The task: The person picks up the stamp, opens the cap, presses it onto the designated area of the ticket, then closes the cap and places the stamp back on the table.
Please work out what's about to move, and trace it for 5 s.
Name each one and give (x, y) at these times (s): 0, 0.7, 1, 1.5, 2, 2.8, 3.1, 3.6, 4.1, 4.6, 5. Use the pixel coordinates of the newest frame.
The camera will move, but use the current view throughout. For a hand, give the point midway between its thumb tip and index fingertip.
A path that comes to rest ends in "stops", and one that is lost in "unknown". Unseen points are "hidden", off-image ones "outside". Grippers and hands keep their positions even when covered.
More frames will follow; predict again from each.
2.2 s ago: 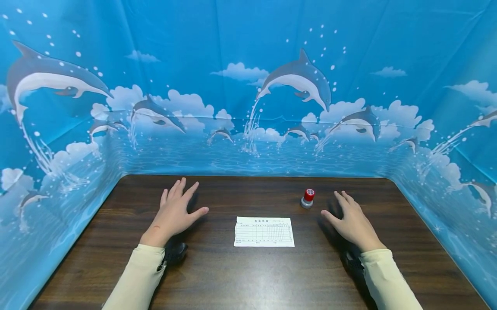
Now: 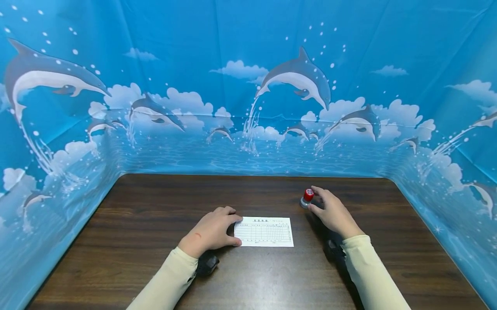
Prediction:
red stamp with grey base: (308, 195) (307, 200) (308, 202) (308, 202) (308, 202) (307, 200) (302, 201) (295, 200) (285, 201) (274, 202) (271, 205)
translucent round stamp cap: (306, 204) (304, 207) (305, 210) (305, 211) (304, 210) (301, 206) (295, 205) (285, 203) (274, 203) (261, 203) (258, 207)
left hand: (237, 231) (240, 228) (240, 229) (241, 232) (241, 230) (242, 227) (242, 219) unknown
right hand: (304, 196) (304, 200) (305, 202) (302, 202) (301, 202) (301, 200) (298, 201) (292, 202) (281, 203) (270, 204) (267, 207)

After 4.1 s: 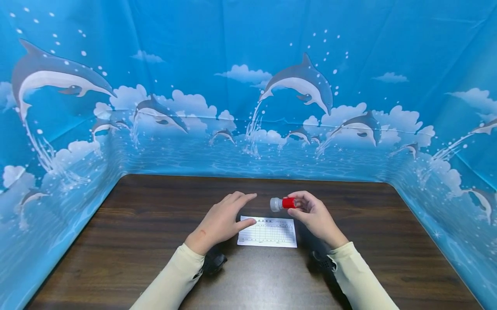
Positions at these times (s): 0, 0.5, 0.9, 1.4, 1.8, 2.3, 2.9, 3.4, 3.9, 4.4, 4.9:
red stamp with grey base: (286, 203) (275, 204) (273, 207) stops
translucent round stamp cap: (275, 205) (262, 204) (260, 209) stops
right hand: (282, 205) (271, 206) (269, 209) (267, 212) stops

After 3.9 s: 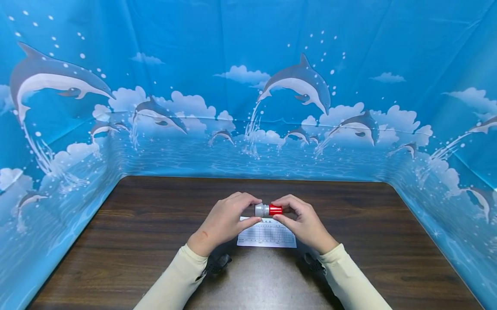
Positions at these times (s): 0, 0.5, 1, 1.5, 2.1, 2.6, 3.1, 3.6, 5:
red stamp with grey base: (273, 210) (272, 210) (273, 210) (273, 210) (273, 211) (273, 211) (274, 211) (274, 211) (280, 203)
translucent round stamp cap: (259, 210) (259, 210) (259, 210) (259, 210) (260, 210) (260, 211) (260, 211) (260, 211) (253, 203)
left hand: (256, 212) (256, 212) (256, 213) (256, 212) (256, 212) (257, 213) (256, 213) (256, 213) (251, 202)
right hand: (267, 214) (267, 214) (268, 214) (268, 214) (268, 215) (268, 214) (268, 214) (268, 214) (276, 205)

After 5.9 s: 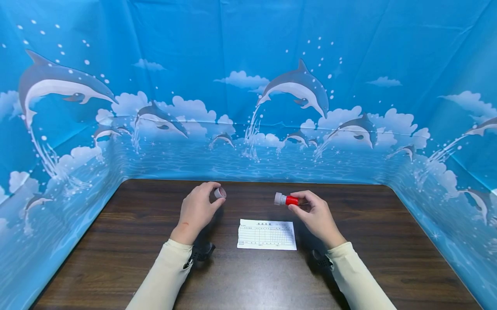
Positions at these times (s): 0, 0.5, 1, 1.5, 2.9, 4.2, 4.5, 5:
translucent round stamp cap: (220, 194) (207, 198) (204, 203) stops
white paper ticket: (267, 234) (267, 234) (267, 234) (267, 234) (267, 232) (265, 221) stops
left hand: (217, 193) (201, 197) (199, 203) (196, 206) (242, 230) (239, 221) stops

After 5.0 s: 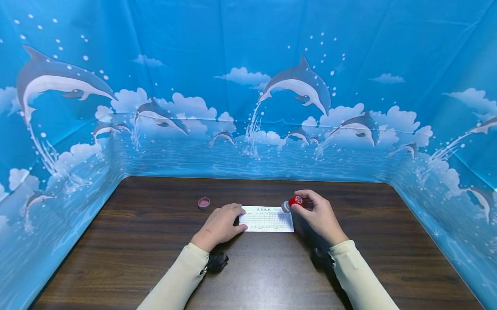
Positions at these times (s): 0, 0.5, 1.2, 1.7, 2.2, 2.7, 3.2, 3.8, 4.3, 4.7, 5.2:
red stamp with grey base: (293, 203) (293, 205) (290, 208) (289, 209) (288, 211) stops
right hand: (288, 201) (285, 202) (283, 206) (282, 207) (281, 209) stops

